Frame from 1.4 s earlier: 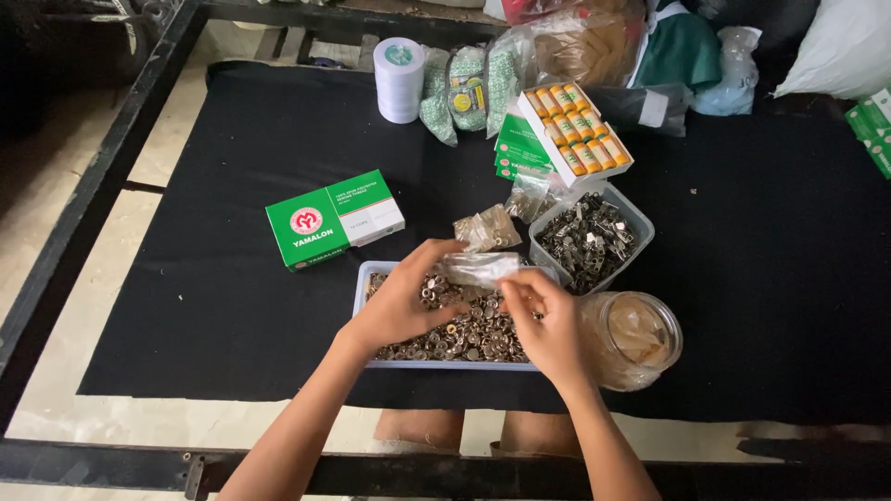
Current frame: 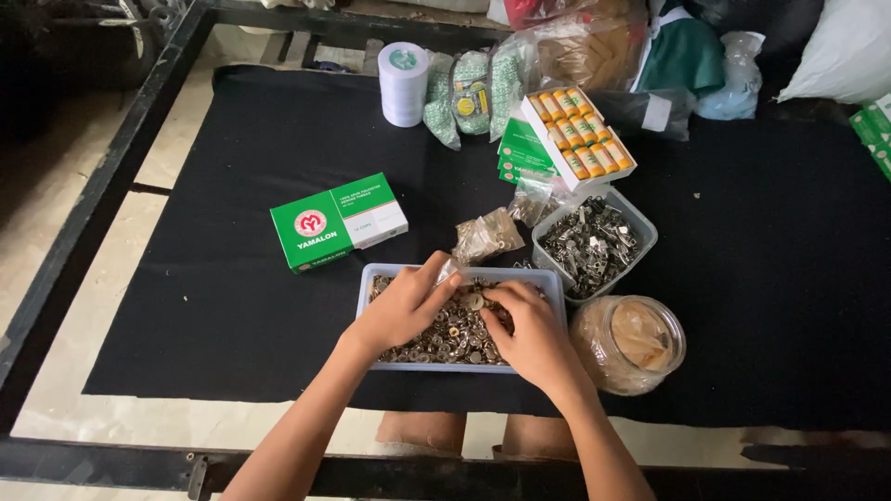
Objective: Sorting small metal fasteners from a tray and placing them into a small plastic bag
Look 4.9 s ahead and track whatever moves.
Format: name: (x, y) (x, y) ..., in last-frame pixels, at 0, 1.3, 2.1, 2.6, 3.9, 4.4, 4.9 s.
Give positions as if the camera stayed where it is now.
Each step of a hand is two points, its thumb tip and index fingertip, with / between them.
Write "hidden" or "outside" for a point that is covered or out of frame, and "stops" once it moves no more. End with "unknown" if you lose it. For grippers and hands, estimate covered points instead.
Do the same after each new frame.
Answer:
small clear plastic bag: (447, 271) (447, 282) (450, 288) (448, 283) (446, 298) (446, 302) (441, 290)
left hand: (454, 281)/(452, 283) (463, 304)/(454, 276) (468, 326)/(460, 278) (456, 293)/(458, 274) (450, 305)/(459, 296) (473, 318)/(478, 309) (466, 301)/(479, 275)
right hand: (484, 305)/(482, 294) (501, 302)/(480, 281) (502, 309)/(485, 279) (498, 311)/(478, 293) (482, 314)/(479, 302) (474, 331)/(480, 321) (480, 314)/(478, 309)

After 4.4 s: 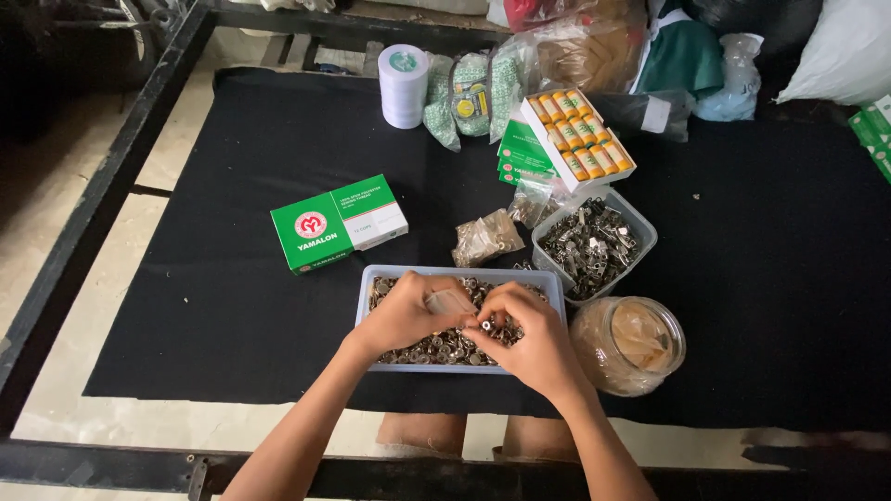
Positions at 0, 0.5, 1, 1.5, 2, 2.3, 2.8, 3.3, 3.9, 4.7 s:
small clear plastic bag: (447, 302) (441, 290) (454, 312) (453, 311) (455, 281) (458, 289) (452, 284) stops
left hand: (474, 319)/(478, 309) (467, 302)/(480, 275) (476, 321)/(475, 302) (473, 324)/(472, 306) (463, 295)/(460, 276) (468, 311)/(459, 285) (469, 306)/(460, 275) (470, 307)/(461, 278) (468, 302)/(458, 281) (462, 292)/(450, 291)
right hand: (474, 331)/(480, 321) (481, 314)/(479, 310) (474, 317)/(472, 313) (467, 322)/(467, 319) (483, 301)/(495, 280) (476, 310)/(480, 292) (492, 298)/(485, 285) (500, 309)/(485, 284) (502, 297)/(490, 279) (493, 304)/(486, 292)

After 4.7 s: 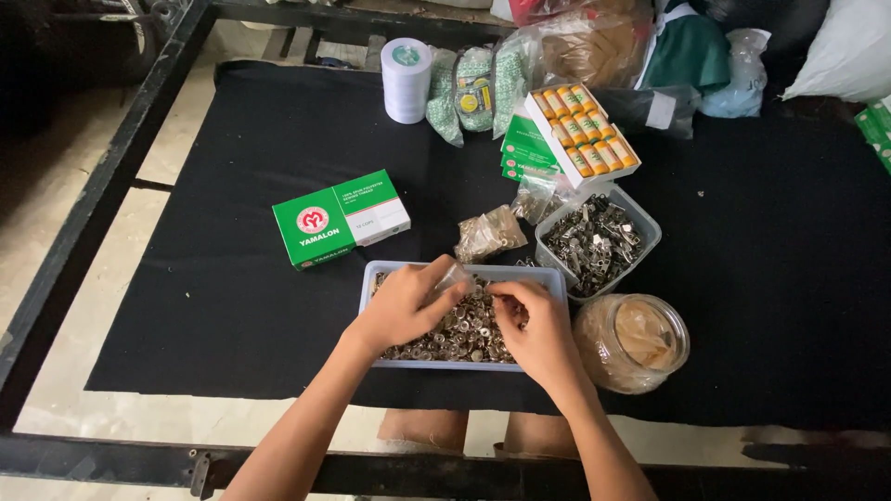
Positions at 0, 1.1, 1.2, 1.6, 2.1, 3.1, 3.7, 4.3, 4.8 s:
small clear plastic bag: (454, 280) (447, 269) (458, 280) (454, 280) (450, 275) (444, 305) (438, 292) (429, 280) (432, 291)
left hand: (465, 290)/(453, 289) (452, 280)/(435, 276) (456, 286)/(456, 286) (459, 280)/(471, 283) (465, 272)/(470, 281) (457, 364)/(465, 299) (450, 304)/(461, 286) (444, 276)/(441, 301) (454, 328)/(452, 292)
right hand: (496, 302)/(488, 289) (502, 310)/(494, 288) (500, 312)/(487, 290) (487, 323)/(479, 289) (456, 344)/(473, 287) (472, 356)/(478, 287) (479, 318)/(476, 285) (484, 306)/(469, 300) (471, 331)/(466, 297)

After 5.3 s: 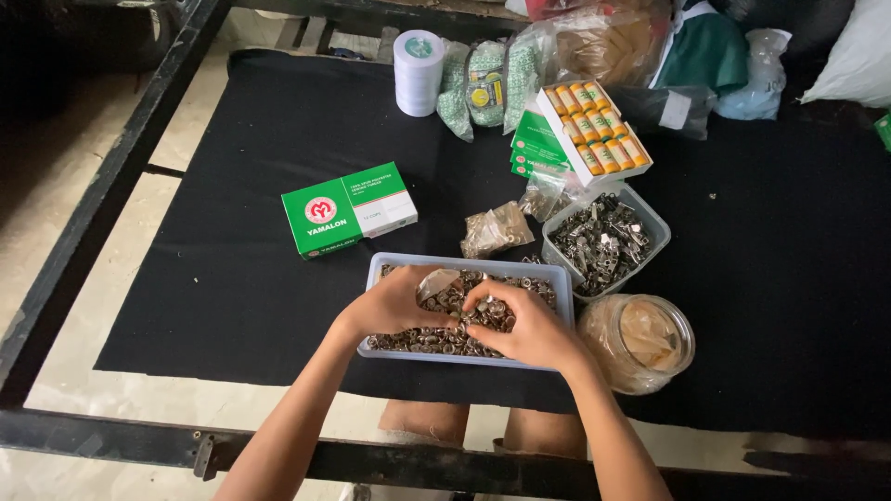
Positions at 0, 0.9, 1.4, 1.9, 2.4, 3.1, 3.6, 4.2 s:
small clear plastic bag: (436, 283) (445, 300) (450, 303) (442, 281) (438, 282) (444, 286) (448, 292) (450, 299)
left hand: (456, 322)/(458, 281) (453, 313)/(460, 300) (460, 319)/(468, 297) (457, 290)/(458, 290) (459, 291)/(451, 288) (460, 296)/(455, 293) (464, 308)/(459, 295) (459, 314)/(457, 297)
right hand: (468, 332)/(465, 312) (465, 309)/(462, 299) (468, 300)/(460, 304) (488, 303)/(471, 290) (477, 323)/(472, 313) (478, 309)/(474, 300) (481, 298)/(481, 289) (476, 303)/(469, 291)

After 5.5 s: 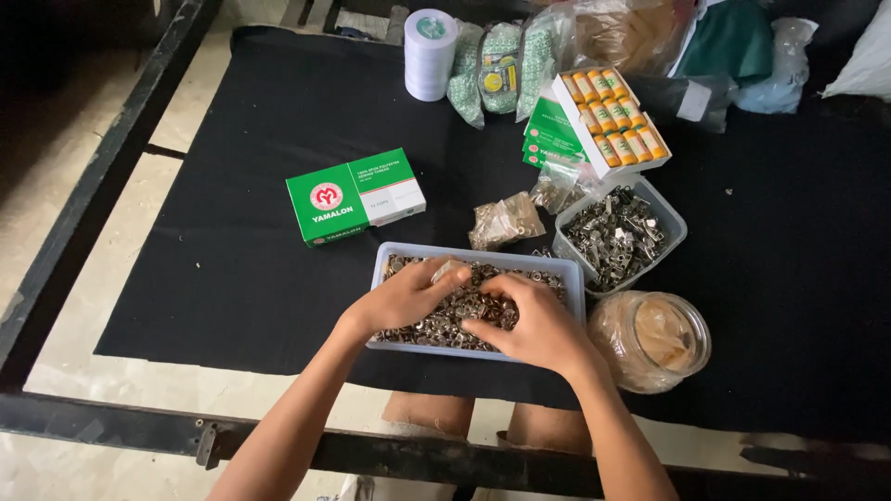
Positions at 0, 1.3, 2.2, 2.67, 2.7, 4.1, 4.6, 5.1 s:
small clear plastic bag: (448, 271) (446, 269) (444, 268) (443, 267) (443, 267) (460, 288) (478, 264) (471, 271)
left hand: (473, 266)/(467, 278) (461, 263)/(465, 269) (463, 264)/(461, 285) (463, 259)/(458, 285) (463, 260)/(459, 285) (477, 306)/(480, 276) (470, 280)/(466, 286) (470, 285)/(455, 293)
right hand: (469, 323)/(479, 293) (478, 293)/(470, 284) (463, 321)/(457, 317) (460, 326)/(456, 318) (460, 324)/(456, 318) (473, 296)/(472, 299) (493, 303)/(496, 310) (503, 312)/(497, 312)

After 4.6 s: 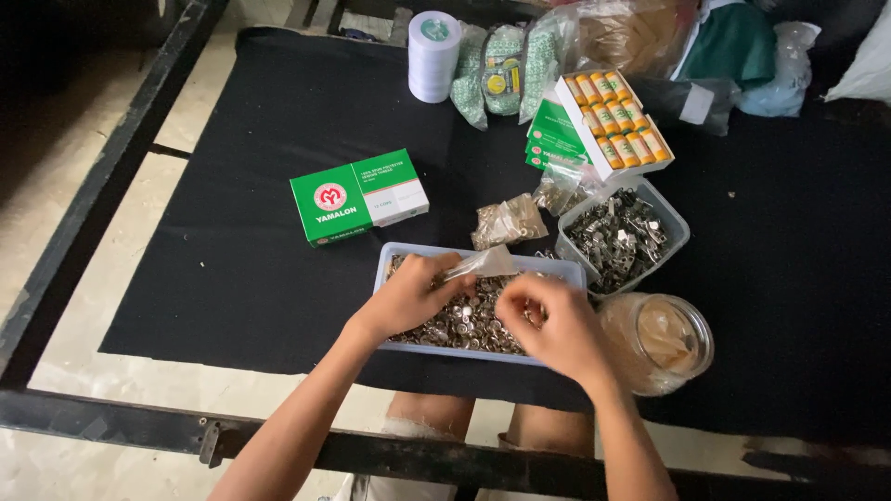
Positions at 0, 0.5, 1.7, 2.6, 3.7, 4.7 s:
small clear plastic bag: (482, 264) (475, 272) (467, 281) (468, 280) (465, 276) (456, 261)
left hand: (474, 280)/(470, 286) (473, 286)/(459, 293) (482, 309)/(476, 264) (485, 305)/(474, 270) (479, 294)/(460, 273) (472, 272)/(457, 265)
right hand: (497, 304)/(499, 310) (506, 313)/(500, 313) (510, 298)/(501, 289) (507, 321)/(502, 318) (522, 286)/(512, 274) (474, 314)/(486, 268)

